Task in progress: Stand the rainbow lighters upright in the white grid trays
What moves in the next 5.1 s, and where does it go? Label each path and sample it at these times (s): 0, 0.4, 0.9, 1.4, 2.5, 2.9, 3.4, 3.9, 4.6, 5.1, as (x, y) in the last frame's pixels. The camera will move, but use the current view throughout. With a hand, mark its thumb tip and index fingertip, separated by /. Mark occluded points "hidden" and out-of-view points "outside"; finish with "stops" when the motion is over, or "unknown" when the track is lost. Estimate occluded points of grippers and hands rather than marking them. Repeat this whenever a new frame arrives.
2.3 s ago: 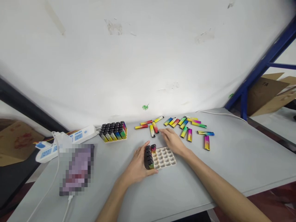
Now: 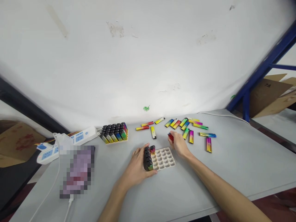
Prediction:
red and gold lighter: (171, 137) (170, 137) (163, 136) (158, 149) (153, 152) stops
silver and gold lighter: (153, 133) (153, 133) (153, 133) (153, 133) (153, 133) (153, 133) (159, 132) (168, 133) (173, 137) (172, 139)
right hand: (170, 130)/(174, 144) (170, 129)/(174, 143) (164, 134)/(162, 142) (158, 148)/(160, 143) (152, 156)/(158, 152) (154, 134)/(159, 136) (160, 133)/(163, 132) (170, 130)/(166, 134) (173, 131)/(175, 143) (172, 132)/(175, 145)

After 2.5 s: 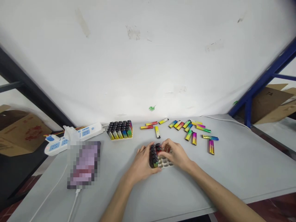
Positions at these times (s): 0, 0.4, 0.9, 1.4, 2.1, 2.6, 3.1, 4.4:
silver and gold lighter: (157, 132) (157, 132) (163, 132) (173, 133) (178, 137) (177, 138) (172, 138) (159, 152)
right hand: (158, 153)/(163, 150) (159, 133)/(163, 135) (165, 132)/(168, 132) (176, 130)/(171, 134) (178, 131)/(180, 143) (177, 132)/(179, 144) (171, 142)/(170, 141) (159, 157)/(164, 153)

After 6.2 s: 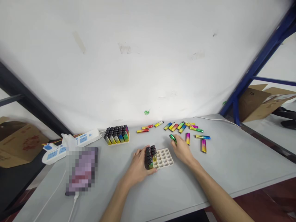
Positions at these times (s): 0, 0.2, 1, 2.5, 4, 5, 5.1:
green and gold lighter: (173, 138) (174, 139) (176, 142) (177, 141) (166, 143) (163, 154) (159, 156)

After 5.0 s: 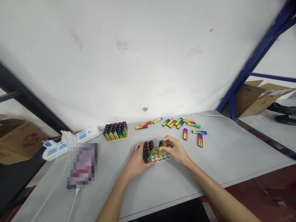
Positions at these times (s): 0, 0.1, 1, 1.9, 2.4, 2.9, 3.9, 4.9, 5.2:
white grid tray: (159, 157) (158, 158) (156, 160) (159, 153) (159, 153) (159, 153) (159, 153) (156, 151) (158, 150)
green and gold lighter: (160, 149) (157, 150) (153, 152) (153, 154) (153, 154) (153, 154) (153, 154) hidden hidden
magenta and gold lighter: (185, 134) (185, 134) (185, 134) (182, 135) (166, 134) (171, 137) (173, 140) (158, 154) (154, 156)
left hand: (153, 163)/(149, 144) (153, 164)/(149, 144) (153, 163)/(150, 144) (153, 163)/(148, 142) (153, 163)/(148, 142) (153, 162)/(149, 142) (153, 162)/(148, 142) (155, 164)/(145, 139) (157, 161)/(147, 140)
right hand: (158, 148)/(162, 144) (156, 152)/(159, 147) (154, 155)/(157, 152) (184, 138)/(183, 136) (167, 131)/(164, 136) (171, 131)/(169, 140) (172, 133)/(175, 145) (157, 157)/(159, 152) (154, 160)/(159, 155)

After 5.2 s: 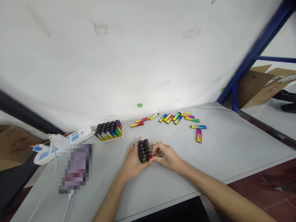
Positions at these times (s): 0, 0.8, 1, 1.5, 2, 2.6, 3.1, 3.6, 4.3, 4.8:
magenta and gold lighter: (199, 136) (199, 136) (199, 136) (194, 138) (168, 130) (172, 131) (171, 129) (175, 131) (173, 132) hidden
right hand: (149, 161)/(155, 155) (165, 136)/(165, 141) (178, 130)/(178, 131) (194, 138)/(192, 136) (164, 130)/(163, 129) (167, 129)/(166, 131) (167, 128)/(165, 128) (173, 123)/(176, 135) (172, 125)/(174, 136) unknown

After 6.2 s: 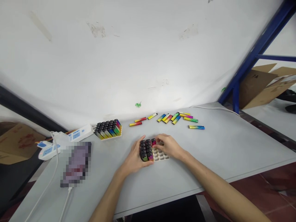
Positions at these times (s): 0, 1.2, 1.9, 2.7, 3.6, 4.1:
blue and gold lighter: (176, 120) (171, 127) (168, 128) (169, 127) (174, 131) (173, 131)
right hand: (153, 146)/(155, 144) (174, 130)/(174, 125) (171, 131)/(169, 128) (172, 130)/(170, 127) (174, 123)/(174, 135) (172, 124)/(174, 135)

